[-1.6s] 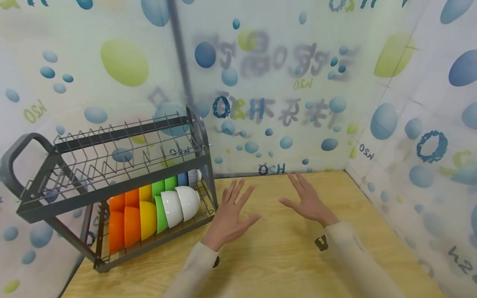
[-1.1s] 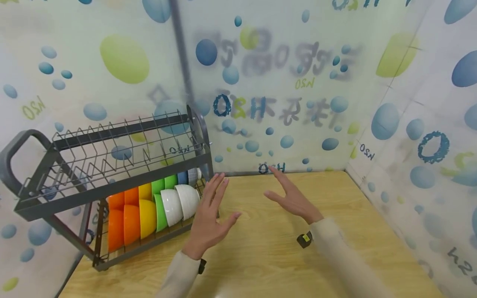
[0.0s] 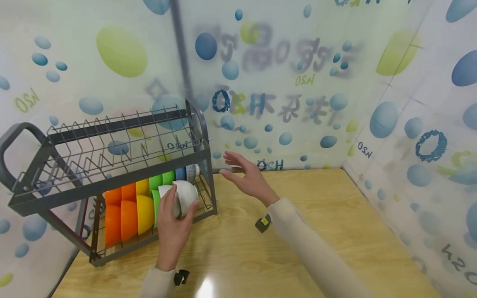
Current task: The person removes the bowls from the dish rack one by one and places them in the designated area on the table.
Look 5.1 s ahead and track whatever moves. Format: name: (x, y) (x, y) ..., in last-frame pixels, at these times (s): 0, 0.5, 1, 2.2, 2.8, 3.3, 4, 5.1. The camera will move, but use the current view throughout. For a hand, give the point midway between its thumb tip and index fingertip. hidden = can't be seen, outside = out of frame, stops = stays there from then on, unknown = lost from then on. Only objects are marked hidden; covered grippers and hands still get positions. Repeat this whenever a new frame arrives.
white bowl: (186, 197) (186, 197) (187, 197) (187, 196) (188, 189) (190, 187) (196, 193) (224, 193)
left hand: (182, 195) (179, 195) (177, 193) (178, 196) (177, 191) (180, 194) (180, 205) (208, 208)
right hand: (219, 162) (207, 155) (200, 157) (200, 158) (200, 158) (200, 159) (200, 159) (233, 195)

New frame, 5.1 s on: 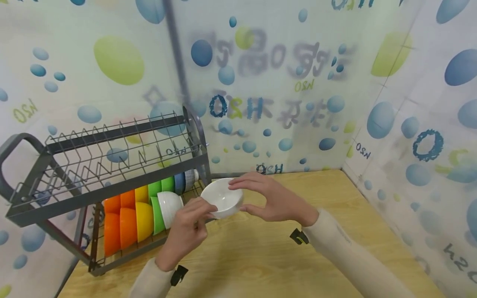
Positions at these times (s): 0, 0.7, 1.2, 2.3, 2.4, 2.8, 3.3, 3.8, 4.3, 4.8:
white bowl: (222, 198) (235, 200) (239, 199) (264, 175) (268, 173) (283, 168) (297, 172) (304, 179) stops
left hand: (206, 213) (219, 216) (223, 214) (203, 173) (202, 168) stops
right hand: (231, 199) (244, 218) (248, 213) (269, 187) (272, 185) (285, 178) (299, 182) (305, 188) (306, 189) (301, 183)

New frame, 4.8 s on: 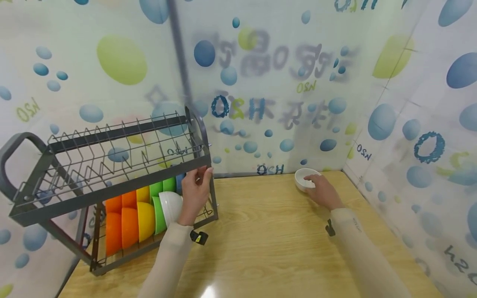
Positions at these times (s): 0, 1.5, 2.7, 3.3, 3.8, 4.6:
left hand: (206, 166) (206, 168) (170, 191) (164, 202) (160, 201) (164, 206)
right hand: (302, 184) (246, 175) (205, 163) (200, 163) stops

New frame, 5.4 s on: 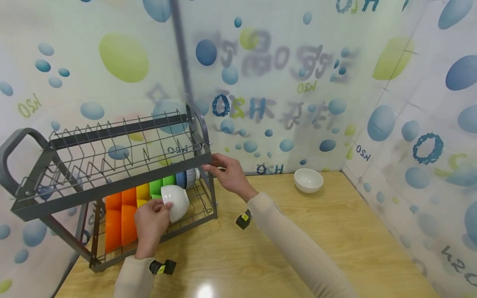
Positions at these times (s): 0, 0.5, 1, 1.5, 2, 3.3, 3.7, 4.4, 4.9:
white bowl: (176, 203) (180, 198) (186, 192) (193, 196) (202, 197) (238, 200) (245, 203) (249, 197) (256, 186)
left hand: (164, 202) (169, 200) (168, 204) (176, 209) (186, 211) (221, 214) (226, 215) (232, 206) (212, 180)
right hand: (200, 164) (200, 164) (200, 163) (201, 163) (213, 159) (244, 215) (253, 217) (259, 208) (264, 198)

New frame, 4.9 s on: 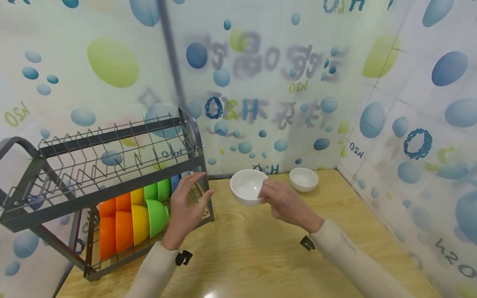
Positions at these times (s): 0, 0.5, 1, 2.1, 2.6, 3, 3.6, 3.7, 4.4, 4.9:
white bowl: (250, 187) (261, 177) (280, 165) (301, 170) (301, 174) stops
left hand: (206, 183) (198, 174) (202, 174) stops
right hand: (259, 199) (268, 187) (285, 174) (303, 179) (304, 184) (303, 184) (296, 180) (293, 179) (267, 174) (242, 173)

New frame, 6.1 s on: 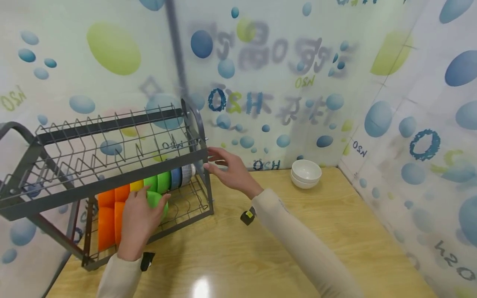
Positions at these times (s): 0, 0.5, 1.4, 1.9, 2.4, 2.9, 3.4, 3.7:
green bowl: (157, 205) (159, 207) (160, 206) (167, 199) (176, 196) (186, 197) (197, 198) (204, 198)
left hand: (154, 192) (149, 205) (147, 207) (154, 203) (160, 200) (167, 202) (178, 206) (184, 208)
right hand: (201, 157) (198, 158) (198, 159) (198, 159) (198, 159) (199, 159) (208, 159) (219, 170)

